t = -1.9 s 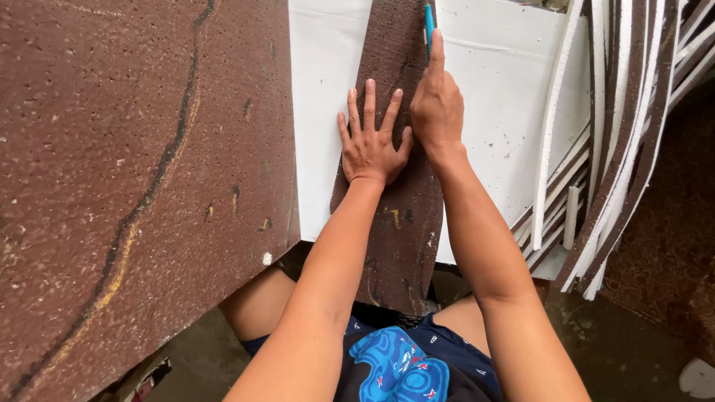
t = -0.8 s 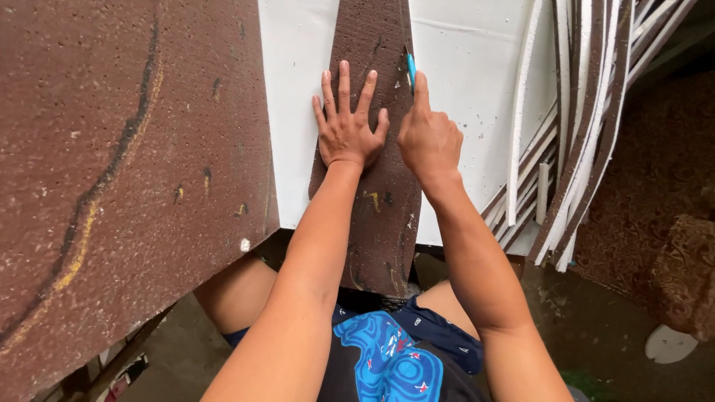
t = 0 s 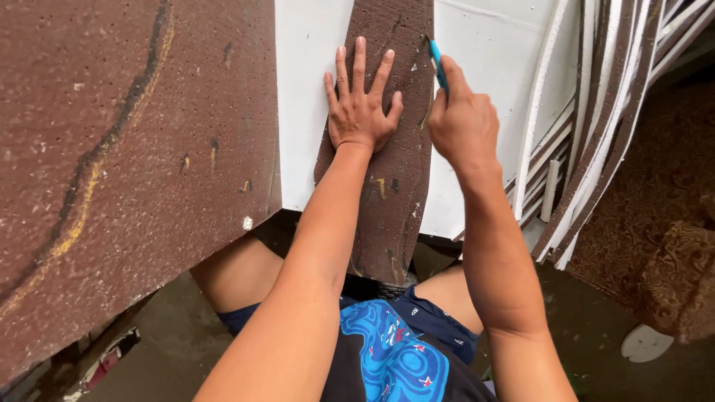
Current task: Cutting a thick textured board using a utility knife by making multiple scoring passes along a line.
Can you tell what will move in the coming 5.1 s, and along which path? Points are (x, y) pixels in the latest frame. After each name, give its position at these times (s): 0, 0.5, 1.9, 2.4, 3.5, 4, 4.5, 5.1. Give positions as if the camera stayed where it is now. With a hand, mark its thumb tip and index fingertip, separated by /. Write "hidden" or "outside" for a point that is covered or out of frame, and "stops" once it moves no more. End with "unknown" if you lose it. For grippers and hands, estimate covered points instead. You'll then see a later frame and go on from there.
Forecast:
blue utility knife: (439, 67) (436, 76) (434, 150) (432, 168) (431, 194) (433, 192) (437, 193) (439, 95)
tapered brown textured board: (382, 136) (382, 137) (382, 137) (381, 136) (378, 132) (380, 132) (382, 131) (374, 67)
left hand: (398, 93)/(389, 50) (398, 93)/(389, 49) (396, 93)/(389, 50) (397, 93)/(389, 48) (398, 91)/(387, 48) (375, 90)/(359, 63) (355, 120)/(346, 96) (382, 74)/(381, 36)
right hand: (444, 89)/(442, 59) (444, 104)/(441, 72) (435, 182)/(439, 149) (433, 201)/(439, 168) (425, 216)/(436, 187) (428, 213)/(439, 182) (429, 222)/(441, 188) (436, 123)/(448, 86)

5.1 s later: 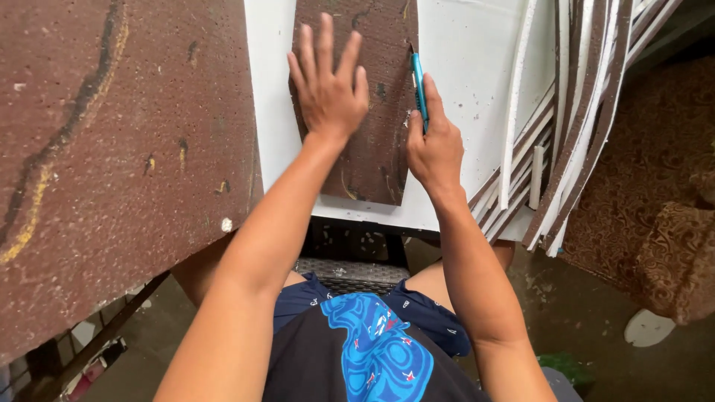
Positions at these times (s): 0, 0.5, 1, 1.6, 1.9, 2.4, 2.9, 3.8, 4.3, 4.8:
blue utility knife: (419, 86) (420, 80) (419, 95) (418, 117) (418, 117) (418, 117) (418, 113) (420, 112) (419, 130) (418, 151)
tapered brown textured board: (353, 61) (358, 73) (360, 73) (358, 71) (356, 71) (358, 71) (357, 72) (358, 73) stops
left hand: (362, 68)/(357, 30) (385, 93)/(377, 50) stops
right hand: (417, 114)/(426, 76) (421, 113)/(427, 77) (418, 131)/(427, 96) (413, 145)/(448, 109) (482, 192)/(473, 165) (489, 294)/(474, 269) (405, 135)/(425, 90) (420, 140)/(428, 105) (420, 159)/(428, 125) (416, 181)/(426, 148)

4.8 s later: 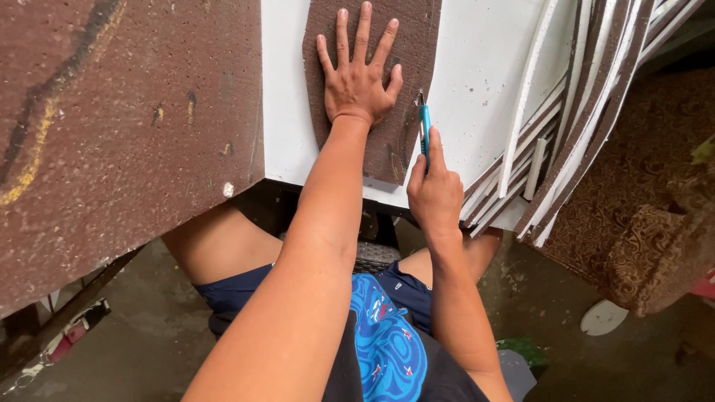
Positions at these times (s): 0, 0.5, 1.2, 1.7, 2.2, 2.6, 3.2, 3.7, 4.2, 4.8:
blue utility knife: (426, 131) (421, 145) (414, 167) (405, 194) (401, 247) (467, 88) outside outside (438, 73) (449, 59)
tapered brown textured board: (371, 47) (371, 48) (370, 50) (369, 52) (367, 50) (368, 37) (376, 31) (375, 30) stops
right hand: (420, 161)/(434, 128) (416, 175)/(430, 143) (409, 196)/(424, 164) (401, 223)/(414, 191) (404, 270)/(407, 237) (464, 114)/(476, 85) outside outside (440, 97)/(441, 64) (424, 83)/(436, 95)

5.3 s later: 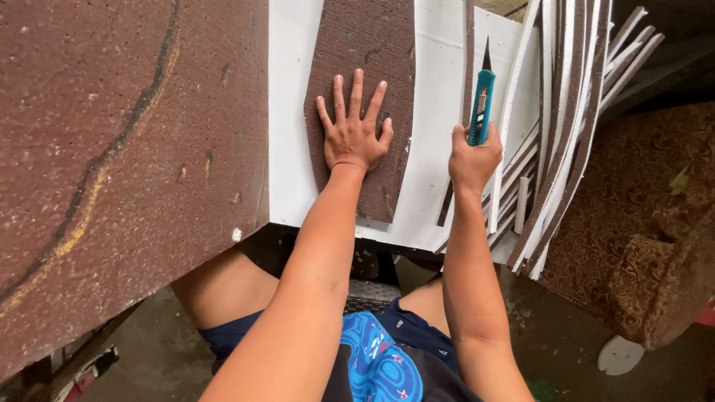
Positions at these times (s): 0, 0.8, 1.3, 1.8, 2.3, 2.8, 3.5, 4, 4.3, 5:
blue utility knife: (483, 100) (588, 182) (529, 182) (429, 166) (422, 226) (444, 185) (420, 129) (405, 26) stops
tapered brown textured board: (361, 92) (361, 92) (361, 93) (366, 99) (365, 146) (365, 144) (365, 154) (367, 147) stops
thin brown and white offcut strip: (467, 98) (578, 146) (584, 157) stops
left hand: (388, 119)/(383, 81) (387, 120)/(383, 81) (387, 121)/(380, 79) (354, 121)/(340, 88) (347, 185)/(337, 159) (346, 167)/(330, 137) (385, 108)/(377, 66) (386, 107)/(381, 62) (388, 104)/(388, 63) (386, 108)/(388, 64)
right hand: (462, 124)/(467, 139) (563, 194)/(568, 207) (502, 191)/(503, 182) (413, 181)/(412, 177) (407, 239)/(408, 239) (427, 199)/(421, 201) (411, 160)/(428, 131) (398, 63)/(415, 26) stops

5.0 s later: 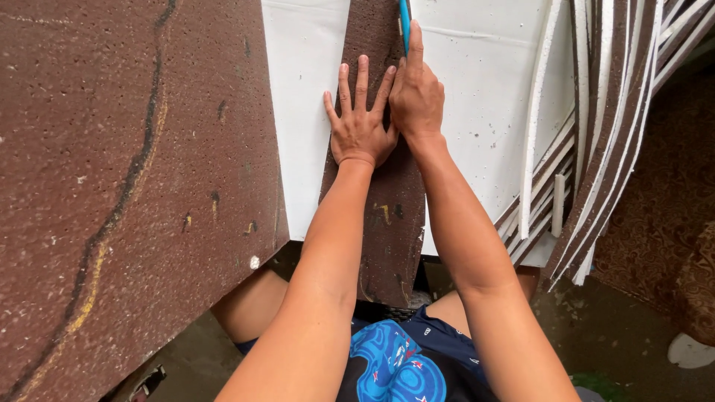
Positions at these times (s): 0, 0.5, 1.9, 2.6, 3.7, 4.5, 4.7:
blue utility knife: (406, 25) (406, 25) (405, 10) (406, 12) (406, 25) (408, 36) (408, 39)
right hand: (403, 63)/(415, 23) (403, 64)/(415, 25) (402, 68)/(410, 17) (401, 70)/(411, 17) (407, 80)/(412, 31) (412, 93)/(412, 42) (414, 100)/(414, 46)

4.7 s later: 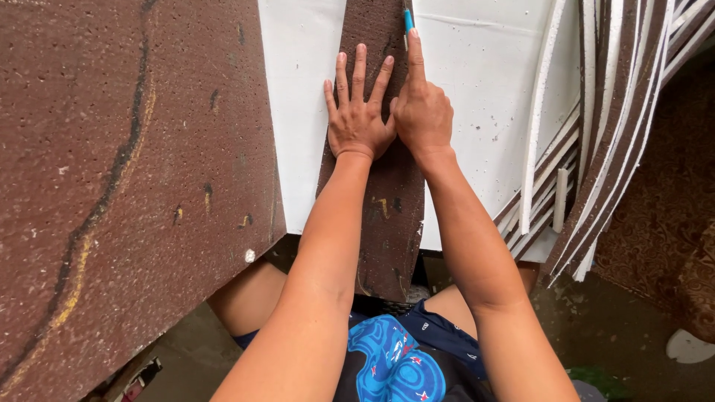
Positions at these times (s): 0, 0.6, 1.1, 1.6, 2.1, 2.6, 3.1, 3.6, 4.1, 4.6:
blue utility knife: (409, 28) (410, 34) (410, 43) (412, 53) (414, 60) (414, 68) (415, 76) (416, 83) (417, 90) (417, 98)
right hand: (414, 92)/(415, 35) (410, 100)/(415, 41) (401, 102)/(416, 51) (400, 103)/(417, 61) (409, 110)/(418, 69) (413, 119)/(419, 78) (416, 127)/(420, 87) (417, 131)/(421, 93) (419, 140)/(422, 100) (417, 145)/(422, 107)

